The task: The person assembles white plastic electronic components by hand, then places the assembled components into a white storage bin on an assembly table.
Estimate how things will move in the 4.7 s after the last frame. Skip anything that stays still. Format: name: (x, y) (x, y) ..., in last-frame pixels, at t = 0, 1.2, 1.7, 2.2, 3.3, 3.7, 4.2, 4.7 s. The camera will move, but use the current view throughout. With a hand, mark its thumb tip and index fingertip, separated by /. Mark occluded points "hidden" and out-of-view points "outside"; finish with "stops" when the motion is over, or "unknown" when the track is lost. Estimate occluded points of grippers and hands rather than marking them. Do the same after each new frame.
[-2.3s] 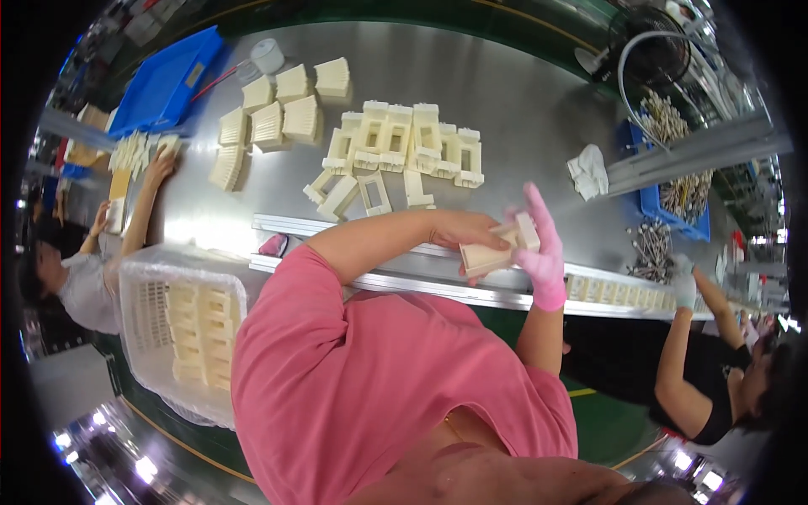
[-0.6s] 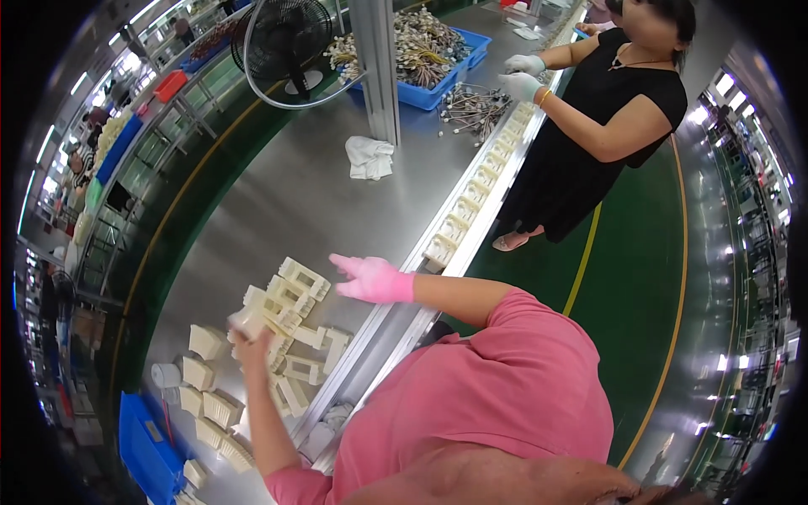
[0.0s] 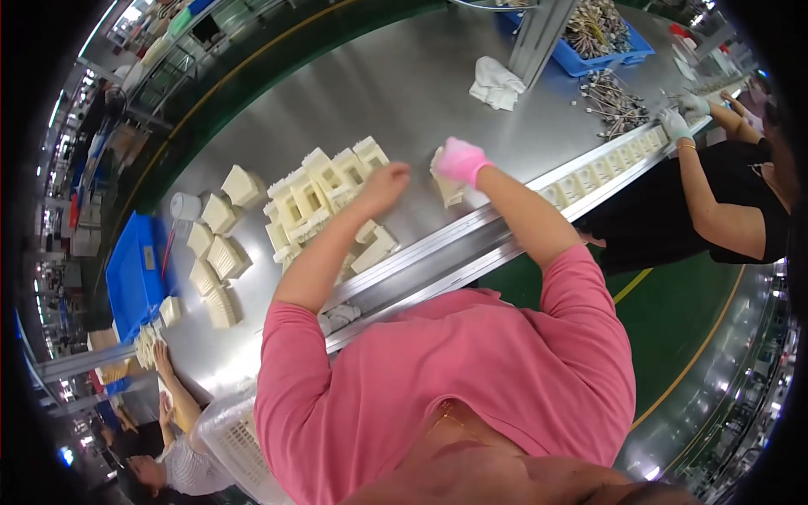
cream plastic housing frame: (371, 157) (366, 165) (400, 175) (404, 173) (502, 230) stops
cream plastic housing frame: (327, 175) (327, 175) (327, 175) (327, 175) (325, 189) (339, 176) (402, 189) (405, 182)
cream plastic insert plate: hidden (454, 156) (416, 193) (412, 195) hidden hidden hidden hidden
cream plastic insert plate: hidden hidden hidden hidden hidden hidden (441, 189) (417, 198)
left hand: (404, 180)/(406, 169) (361, 167)/(360, 154) (396, 179)/(399, 176) (395, 182)/(398, 173) (322, 166)/(312, 151) (332, 158)/(330, 139) (395, 180)/(401, 180) (401, 187)/(403, 177)
right hand: (439, 156)/(451, 152) (447, 158)/(456, 155) (419, 190)/(425, 187) (414, 196)/(418, 185) (461, 179)/(459, 164) (447, 166)/(458, 156) (437, 179)/(445, 183) (419, 195)/(425, 186)

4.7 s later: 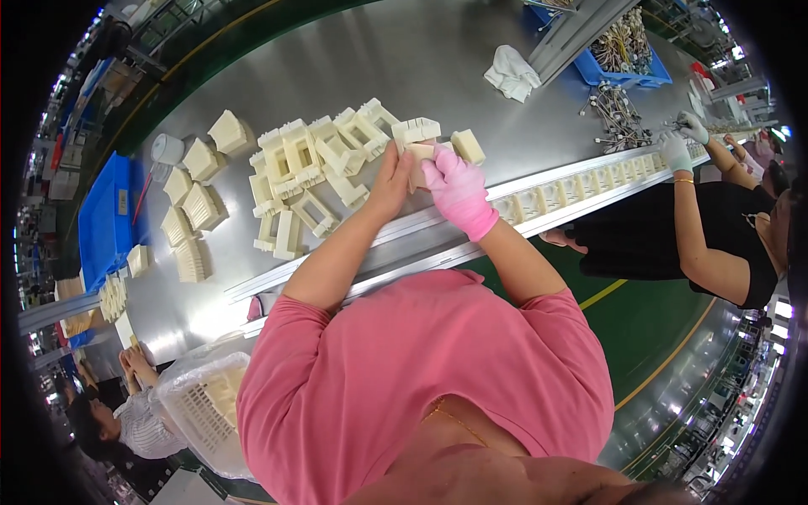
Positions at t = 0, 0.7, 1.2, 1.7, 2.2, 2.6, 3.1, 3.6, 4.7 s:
cream plastic housing frame: (417, 145) (425, 183) (479, 227) (465, 225) stops
cream plastic housing frame: (379, 117) (379, 117) (379, 117) (392, 99) (390, 138) (410, 133) (412, 132) (426, 169) (450, 232)
cream plastic housing frame: (360, 133) (360, 133) (360, 133) (360, 133) (360, 133) (360, 133) (360, 133) (360, 133) (385, 104)
cream plastic insert plate: (422, 165) (436, 182) hidden hidden hidden hidden hidden hidden hidden
cream plastic insert plate: hidden hidden hidden (463, 143) (446, 146) (414, 150) (415, 151) (425, 173) hidden
left hand: (407, 151)/(409, 142) (439, 179)/(448, 174) (364, 102)/(359, 93) (379, 93)/(374, 83) (386, 121)/(395, 128) (403, 137)/(408, 134) (401, 136)/(406, 129) (431, 168)/(438, 163) (371, 99)/(369, 96)
right hand: (425, 162)/(433, 155) (455, 173)/(447, 118) (464, 210)/(457, 184) (466, 142)/(475, 134) (448, 141)/(446, 141) (420, 153)/(423, 142) (419, 152)/(426, 143) (451, 160)/(437, 118) (439, 158)/(451, 147)

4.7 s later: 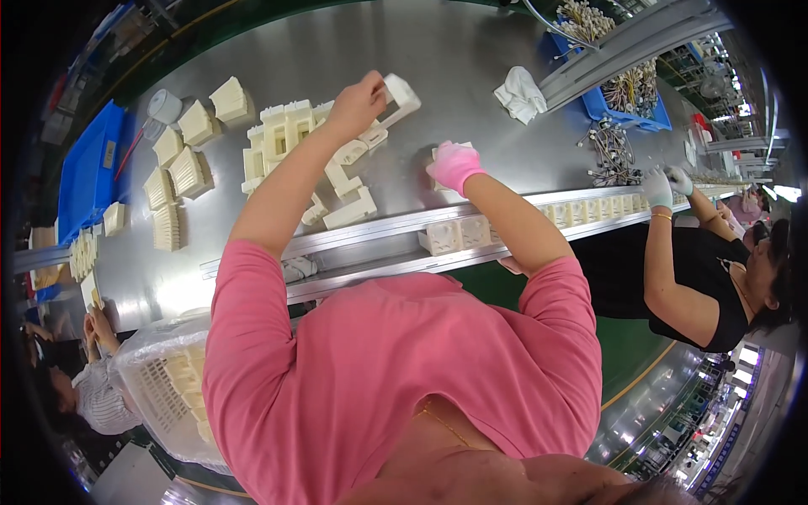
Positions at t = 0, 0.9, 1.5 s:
cream plastic housing frame: (394, 102) (408, 131) (410, 131)
cream plastic insert plate: (452, 151) (409, 150) (405, 147)
left hand: (381, 95)/(379, 91) (396, 136)/(401, 125) (405, 139)/(410, 132)
right hand: (434, 165)/(447, 155) (415, 155)/(420, 134) (416, 160)/(418, 145)

